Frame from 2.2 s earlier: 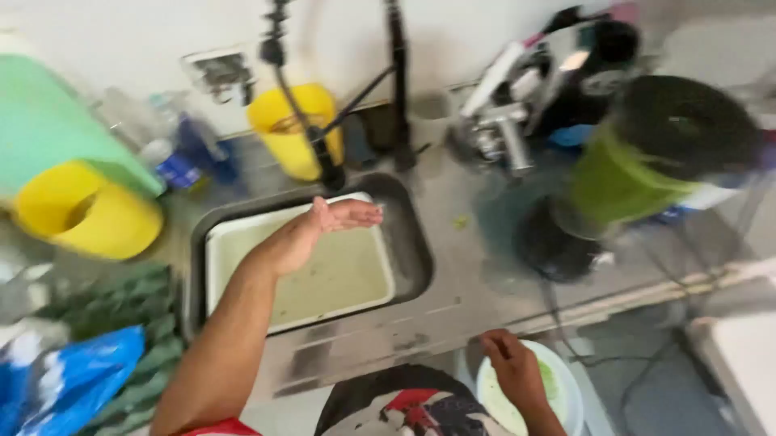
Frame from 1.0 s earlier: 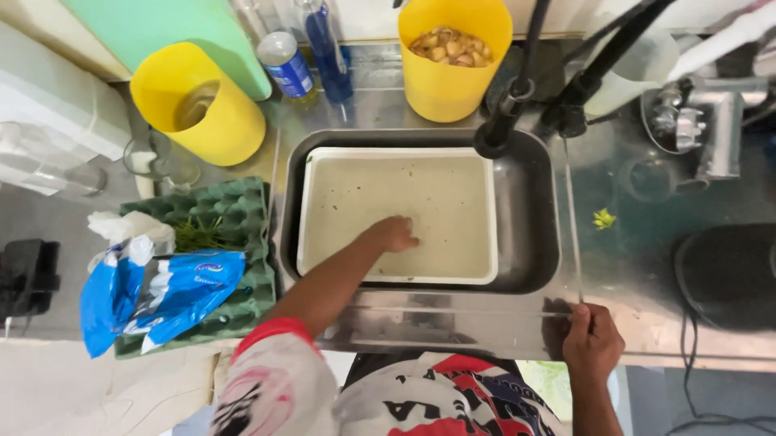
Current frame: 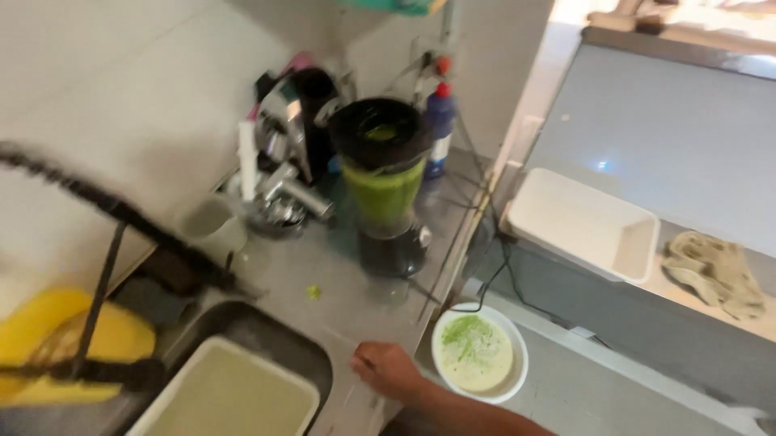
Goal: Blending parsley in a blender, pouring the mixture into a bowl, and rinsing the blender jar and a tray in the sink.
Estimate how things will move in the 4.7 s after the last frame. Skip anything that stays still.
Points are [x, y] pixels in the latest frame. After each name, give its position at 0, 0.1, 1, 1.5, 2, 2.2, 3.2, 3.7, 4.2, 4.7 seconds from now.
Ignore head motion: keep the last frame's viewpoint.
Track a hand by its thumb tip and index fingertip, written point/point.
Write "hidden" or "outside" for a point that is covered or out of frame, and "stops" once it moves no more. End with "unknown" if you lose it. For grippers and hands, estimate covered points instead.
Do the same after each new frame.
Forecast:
white rectangular plastic tray: [230, 400] [230, 400] outside outside outside outside outside outside outside outside
left hand: outside/[119, 434] outside outside outside outside outside outside unknown
right hand: [354, 360]/[360, 365] [359, 355]/[365, 360] [364, 354]/[370, 357] [364, 353]/[371, 359] [368, 354]/[375, 357] [368, 355]/[374, 356] [368, 350]/[374, 353] [363, 393]/[375, 399] [365, 401]/[378, 407] [363, 399]/[376, 405]

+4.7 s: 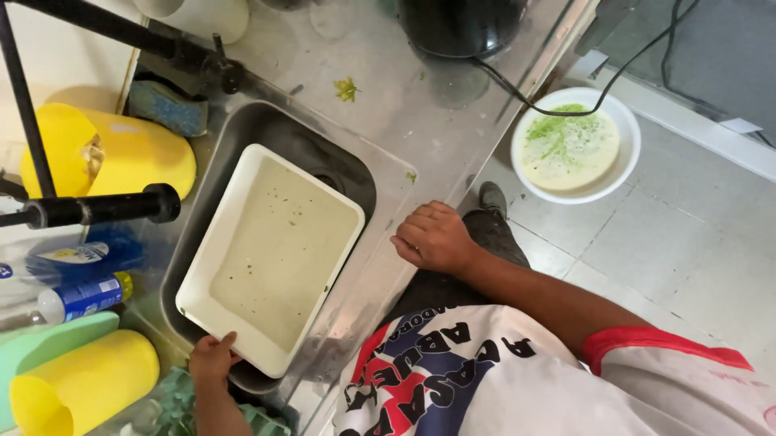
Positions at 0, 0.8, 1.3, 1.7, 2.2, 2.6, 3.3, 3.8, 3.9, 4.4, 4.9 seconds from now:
white rectangular plastic tray: [272, 259] [271, 260] [271, 259] [269, 262] [261, 264] [257, 262] [261, 264] [257, 263] stops
left hand: [232, 332]/[227, 342] [233, 332]/[227, 343] [233, 332]/[226, 344] [225, 339]/[219, 352] [208, 343]/[206, 356] [198, 344]/[197, 347] [207, 346]/[203, 356] [196, 346]/[196, 351] [195, 347]/[194, 345] [196, 347]/[195, 350] [188, 348]/[188, 351]

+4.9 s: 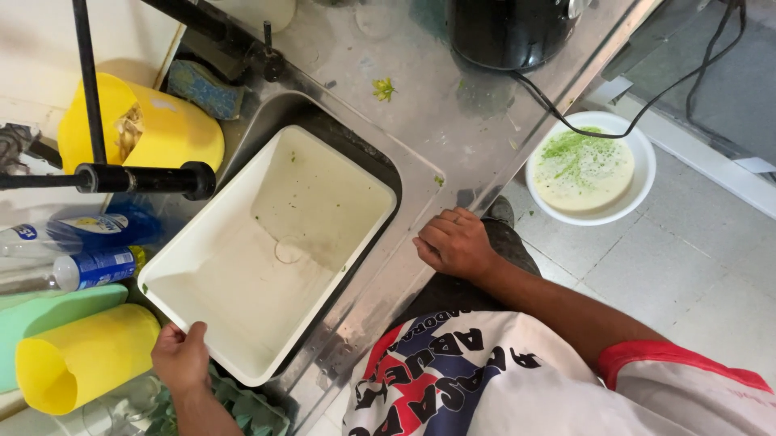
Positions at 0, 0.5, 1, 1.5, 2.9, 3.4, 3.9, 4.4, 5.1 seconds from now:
white rectangular plastic tray: [268, 252] [269, 254] [268, 253] [268, 253] [267, 253] [264, 253] [258, 248] [255, 241] [166, 325]
left hand: [198, 329]/[198, 332] [199, 329]/[199, 330] [195, 328]/[194, 334] [196, 329]/[194, 332] [195, 327]/[192, 333] [194, 327]/[190, 326] [183, 317]/[178, 326] [171, 300]/[166, 303] [131, 403]/outside

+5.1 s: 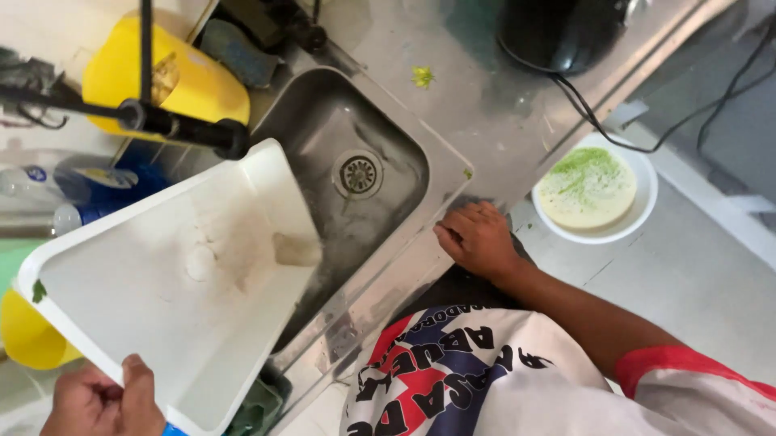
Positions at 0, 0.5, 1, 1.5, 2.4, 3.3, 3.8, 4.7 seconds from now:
white rectangular plastic tray: [176, 285] [141, 348] [200, 309] [266, 232] [285, 192] [303, 222] [315, 221] [311, 219]
left hand: [134, 360]/[125, 400] outside [162, 395]/[158, 414] [196, 321]/[205, 333] [256, 306]/[251, 304] [250, 297]/[236, 304] [338, 272]/[338, 258] [244, 229]/[248, 226]
right hand: [437, 227]/[448, 230] [325, 81]/[314, 24] [321, 107]/[313, 59] [374, 123]/[375, 118] [395, 112]/[397, 107] [391, 167]/[399, 154] [404, 166]/[411, 157] [392, 171]/[403, 159]

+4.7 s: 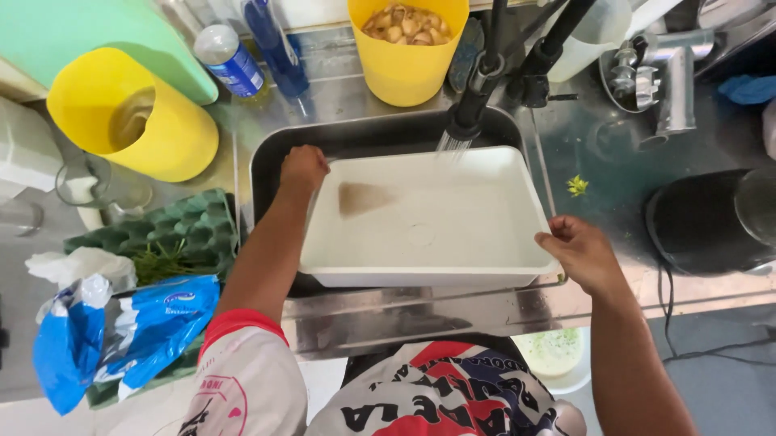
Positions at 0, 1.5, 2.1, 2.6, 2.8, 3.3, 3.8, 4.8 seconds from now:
white rectangular plastic tray: [424, 216] [425, 199] [398, 200] [460, 196] [463, 192] [501, 197] [463, 184] [407, 201]
left hand: [320, 168]/[325, 168] [307, 249]/[309, 245] [284, 259]/[279, 251] [329, 251]/[329, 245] [334, 262]/[334, 255] [362, 287]/[371, 283] [361, 298]/[370, 293] [318, 241]/[321, 232]
right hand: [537, 237]/[542, 233] [562, 229]/[568, 218] [551, 243]/[559, 233] [596, 230]/[600, 226] [615, 225]/[618, 218] [647, 117]/[649, 103] [609, 53]/[683, 75] [516, 245]/[524, 221]

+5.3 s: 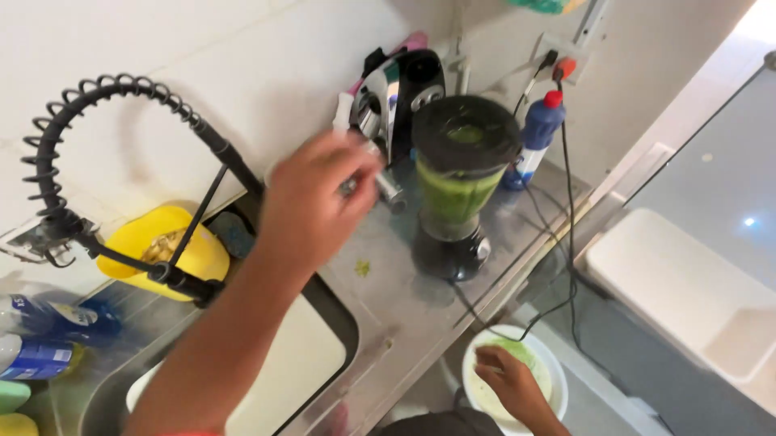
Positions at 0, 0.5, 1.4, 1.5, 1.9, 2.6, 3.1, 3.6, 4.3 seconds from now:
left hand: [364, 173]/[373, 173] [456, 113]/[472, 123] [461, 117]/[470, 128] [456, 109]/[468, 128] [460, 121]/[471, 118] [466, 126]/[469, 132] [474, 111]/[464, 100] [525, 102]/[481, 87] [520, 102]/[483, 86]
right hand: [477, 366]/[475, 353] [559, 348]/[554, 341] [565, 333]/[558, 332] [569, 336]/[562, 335] [574, 334]/[565, 333] [569, 331]/[562, 331] [567, 332]/[560, 331] [486, 259]/[490, 249] [484, 243]/[483, 266]

